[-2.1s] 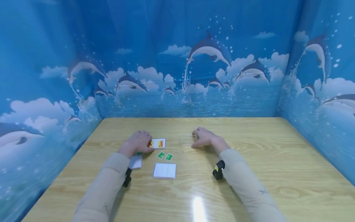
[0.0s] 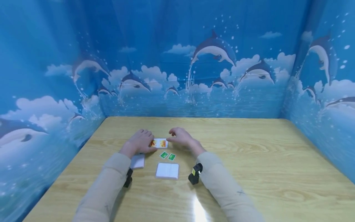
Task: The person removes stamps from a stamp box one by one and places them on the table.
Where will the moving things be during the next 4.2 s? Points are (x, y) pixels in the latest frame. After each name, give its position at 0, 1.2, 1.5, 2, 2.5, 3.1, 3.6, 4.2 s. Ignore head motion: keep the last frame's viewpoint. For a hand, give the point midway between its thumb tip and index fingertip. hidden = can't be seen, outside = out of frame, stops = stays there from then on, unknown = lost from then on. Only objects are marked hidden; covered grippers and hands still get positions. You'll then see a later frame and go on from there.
yellow and orange stamp: (163, 144) (163, 144) (163, 143) (164, 141) (164, 140) (165, 143) (166, 144) (171, 137)
right hand: (167, 137) (162, 143) (162, 143) (162, 142) (162, 141) (165, 140) (168, 141) (174, 136)

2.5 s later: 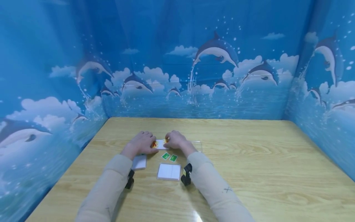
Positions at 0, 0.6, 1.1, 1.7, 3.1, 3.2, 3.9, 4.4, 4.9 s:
yellow and orange stamp: (166, 141) (167, 144) (167, 144) (173, 138) (175, 138) (174, 138) hidden hidden hidden
right hand: (164, 142) (167, 141) (170, 142) (176, 137) (178, 135) (176, 135) (160, 138) (156, 142) (156, 143)

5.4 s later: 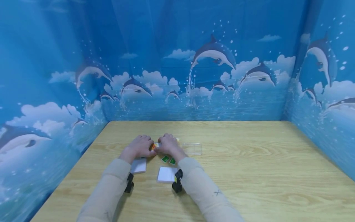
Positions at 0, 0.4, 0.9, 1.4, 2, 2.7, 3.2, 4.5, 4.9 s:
yellow and red stamp: (154, 147) (154, 147) (155, 146) (155, 146) (156, 144) (165, 136) (164, 138) stops
left hand: (155, 149) (155, 149) (155, 149) (155, 149) (154, 149) (154, 149) (155, 149) (160, 141) (169, 141)
right hand: (155, 146) (156, 145) (156, 145) (159, 144) (160, 143) (169, 136) (169, 140) (183, 134) (192, 139)

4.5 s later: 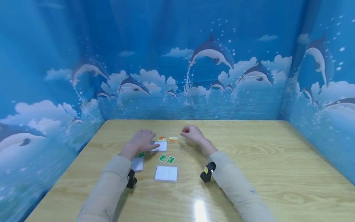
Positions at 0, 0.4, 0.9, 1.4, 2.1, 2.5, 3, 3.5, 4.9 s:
clear plastic box lid: (190, 148) (190, 148) (190, 148) (190, 148) (189, 148) (184, 145) (181, 144) (174, 142) (160, 145)
left hand: (157, 140) (167, 140) (182, 142) (186, 147) (184, 148) (179, 149) (176, 146) (169, 142) (156, 145)
right hand: (181, 133) (189, 138) (193, 143) (193, 146) (192, 146) (190, 146) (187, 143) (180, 142) (166, 146)

